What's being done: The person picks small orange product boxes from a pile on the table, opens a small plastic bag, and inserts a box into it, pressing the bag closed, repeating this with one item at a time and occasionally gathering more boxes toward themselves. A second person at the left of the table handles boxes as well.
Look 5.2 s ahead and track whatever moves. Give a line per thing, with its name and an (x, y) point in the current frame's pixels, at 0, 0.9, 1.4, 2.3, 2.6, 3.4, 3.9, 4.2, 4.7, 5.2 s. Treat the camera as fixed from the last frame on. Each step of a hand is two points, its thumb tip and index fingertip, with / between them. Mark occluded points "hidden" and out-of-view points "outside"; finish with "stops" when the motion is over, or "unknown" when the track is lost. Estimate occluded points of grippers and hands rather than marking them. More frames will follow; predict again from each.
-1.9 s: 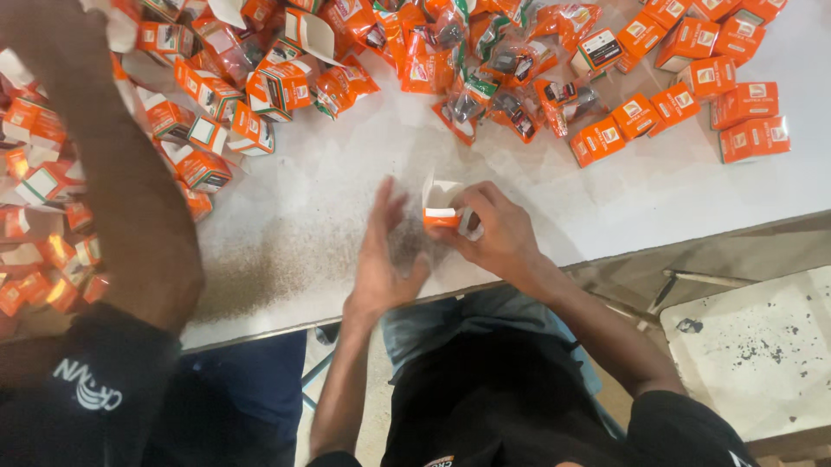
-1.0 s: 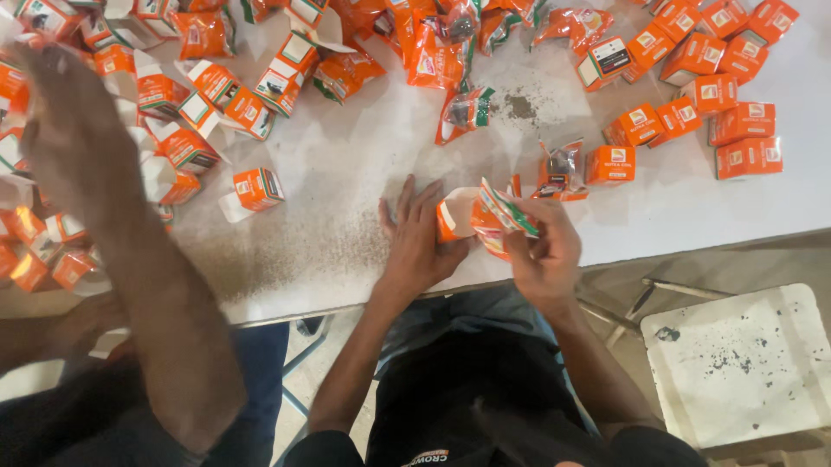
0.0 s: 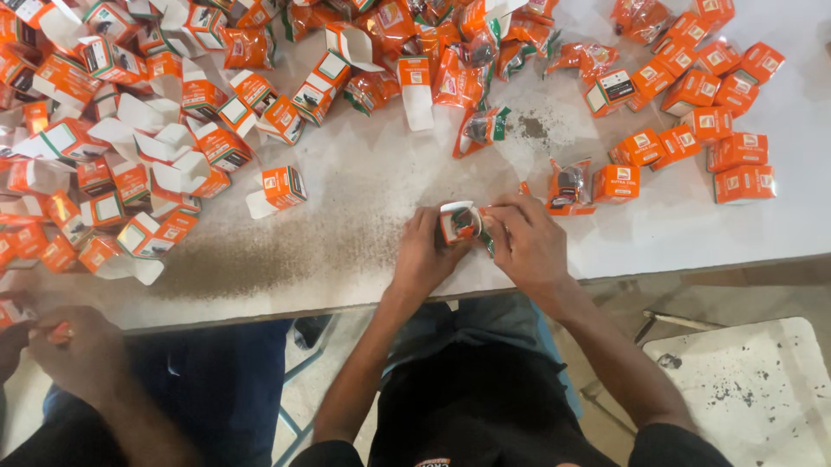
small orange box: (458, 223) (458, 231) (467, 215) (455, 216) (458, 222) (464, 229) (464, 229) (467, 228) (569, 137) (569, 137)
small orange box: (414, 80) (414, 80) (414, 80) (414, 80) (414, 80) (414, 80) (414, 80) (414, 80) (426, 123) (437, 164)
orange plastic packet: (480, 130) (480, 130) (480, 130) (480, 130) (480, 130) (480, 130) (480, 130) (480, 130) (477, 128) (478, 235)
left hand: (470, 244)/(451, 204) (474, 247)/(452, 211) (472, 255)/(452, 203) (460, 248)/(460, 215) (455, 247)/(447, 212) (458, 246)/(454, 228) (461, 246)/(458, 234) (460, 258)/(459, 242) (416, 110)/(447, 76) (455, 179)/(434, 127)
right hand: (484, 218)/(486, 208) (468, 227)/(475, 223) (473, 229)/(462, 202) (476, 243)/(475, 211) (475, 247)/(465, 216) (480, 244)/(486, 244) (474, 243)/(470, 231) (472, 263)/(470, 244) (480, 171)/(477, 130) (466, 258)/(468, 241)

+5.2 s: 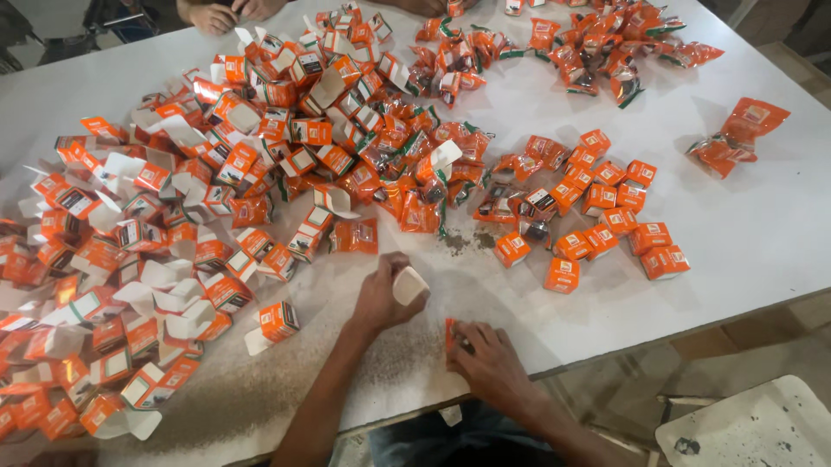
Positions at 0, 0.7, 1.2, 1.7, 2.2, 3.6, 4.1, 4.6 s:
small orange box: (409, 285) (396, 252) (415, 262) (420, 263) (419, 264) (411, 262) (407, 261) (403, 269)
orange plastic packet: (456, 342) (428, 237) (422, 260) (419, 271) (421, 269) (410, 270) hidden hidden
left hand: (429, 295)/(404, 254) (419, 269)/(390, 241) (434, 294)/(424, 260) (433, 297)/(419, 260) (432, 299)/(416, 266) (417, 292)/(402, 255) (413, 291)/(408, 273) (410, 296)/(407, 279)
right hand: (452, 367)/(450, 350) (428, 244)/(437, 205) (422, 279)/(426, 256) (427, 287)/(428, 276) (420, 279)/(424, 271) (424, 293)/(422, 254) (422, 291)/(410, 264) (425, 293)/(411, 276)

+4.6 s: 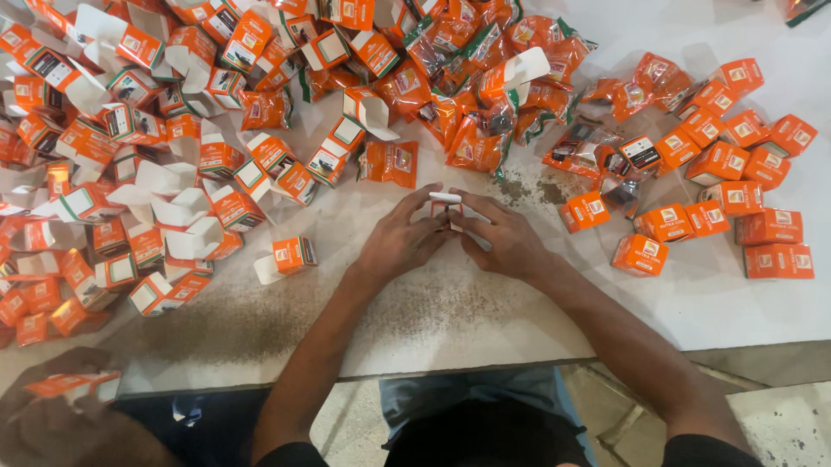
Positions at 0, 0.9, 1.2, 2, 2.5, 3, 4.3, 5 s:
small orange box: (445, 211) (451, 226) (449, 226) (452, 231) (452, 228) (452, 232) (452, 235) (568, 177)
orange plastic packet: (388, 162) (388, 162) (388, 162) (388, 162) (388, 162) (388, 162) (388, 162) (429, 219)
left hand: (445, 237)/(445, 218) (443, 242)/(442, 230) (445, 233)/(439, 220) (446, 231)/(440, 223) (448, 251)/(445, 234) (442, 251)/(447, 235) (444, 258)/(443, 251) (420, 225)/(427, 203)
right hand: (463, 238)/(451, 216) (465, 239)/(456, 226) (463, 239)/(453, 222) (464, 245)/(452, 216) (464, 239)/(462, 229) (462, 244)/(459, 235) (473, 258)/(457, 248) (438, 245)/(426, 198)

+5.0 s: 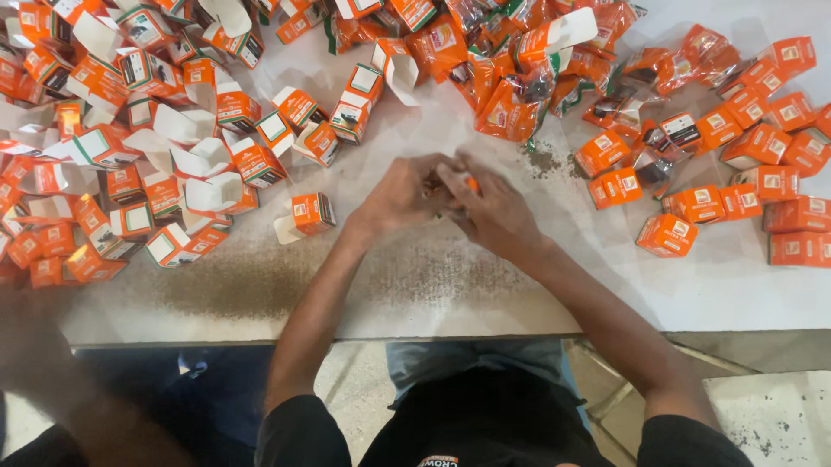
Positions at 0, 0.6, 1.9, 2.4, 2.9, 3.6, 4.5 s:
small orange box: (377, 73) (430, 89) (493, 269) (498, 270) (494, 264) (498, 257) (491, 267)
orange plastic packet: (454, 187) (507, 302) (503, 256) (504, 280) (489, 271) (497, 259) hidden
left hand: (440, 194)/(449, 171) (424, 125)/(414, 119) (494, 286)/(499, 218) (495, 297)/(495, 224) (499, 290)/(498, 227) (486, 280)/(476, 239) (479, 278)/(478, 273)
right hand: (457, 215)/(450, 165) (485, 295)/(506, 300) (503, 283)/(499, 260) (493, 313)/(498, 250) (495, 267)/(493, 263) (495, 282)/(514, 241) (500, 281)/(505, 275)

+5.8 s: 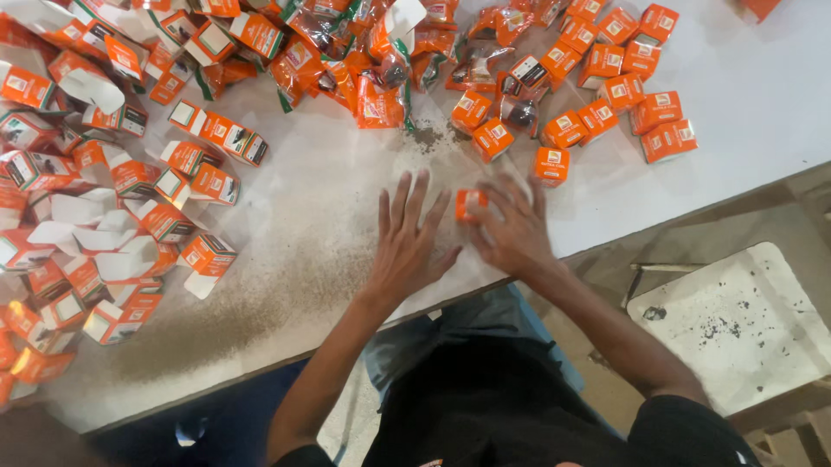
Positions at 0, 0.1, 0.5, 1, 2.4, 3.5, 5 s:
small orange box: (492, 139) (492, 139) (523, 182) (604, 133) (576, 48) stops
small orange box: (470, 110) (470, 110) (505, 154) hidden (548, 36) stops
small orange box: (470, 205) (498, 169) (551, 135) hidden hidden hidden hidden
small orange box: (395, 26) (395, 26) (395, 26) (395, 26) (381, 12) (417, 239) (417, 235)
small orange box: (551, 165) (547, 163) (602, 131) hidden hidden hidden hidden
orange plastic packet: (475, 71) (475, 71) (475, 71) (475, 71) (492, 227) (441, 232) (413, 235)
bunch of closed orange boxes: (613, 80) (613, 80) (626, 60) (633, 45) outside stops
left hand: (457, 252)/(446, 193) (487, 232)/(472, 151) (525, 205)/(518, 155) (608, 155)/(591, 82) (373, 52)/(384, 38) (424, 262)/(408, 220) (430, 255)/(409, 224)
right hand: (473, 226)/(469, 205) (493, 204)/(497, 166) (573, 146)/(574, 119) (623, 151)/(703, 105) (485, 222)/(483, 228) (449, 241)/(466, 218) (435, 260)/(443, 222)

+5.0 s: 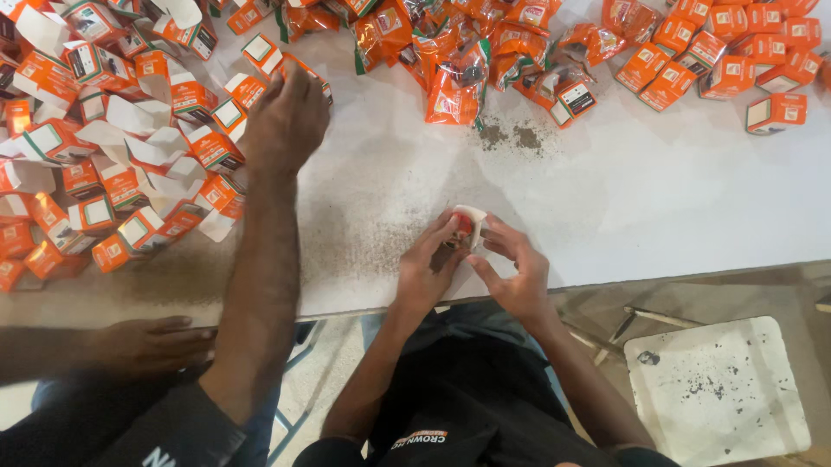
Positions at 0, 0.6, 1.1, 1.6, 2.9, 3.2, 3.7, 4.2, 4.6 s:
small orange box: (465, 228) (460, 226) (461, 238) (460, 232) (596, 148) stops
small orange box: (319, 82) (319, 82) (319, 82) (319, 82) (402, 168) (457, 224) stops
orange plastic packet: (457, 88) (457, 88) (457, 88) (457, 88) (452, 177) (494, 247) (470, 235) stops
left hand: (465, 251)/(455, 216) (446, 254)/(455, 230) (450, 262)/(452, 254) (453, 255)/(456, 245) (415, 198)/(412, 171) (466, 253)/(465, 205) (469, 259)/(454, 196) (468, 255)/(455, 199) (469, 261)/(457, 204)
right hand: (472, 257)/(490, 221) (461, 258)/(455, 238) (467, 259)/(465, 243) (466, 247)/(465, 240) (463, 205)/(452, 184) (496, 252)/(505, 216) (473, 247)/(473, 227) (478, 243)/(469, 221) (474, 248)/(468, 216)

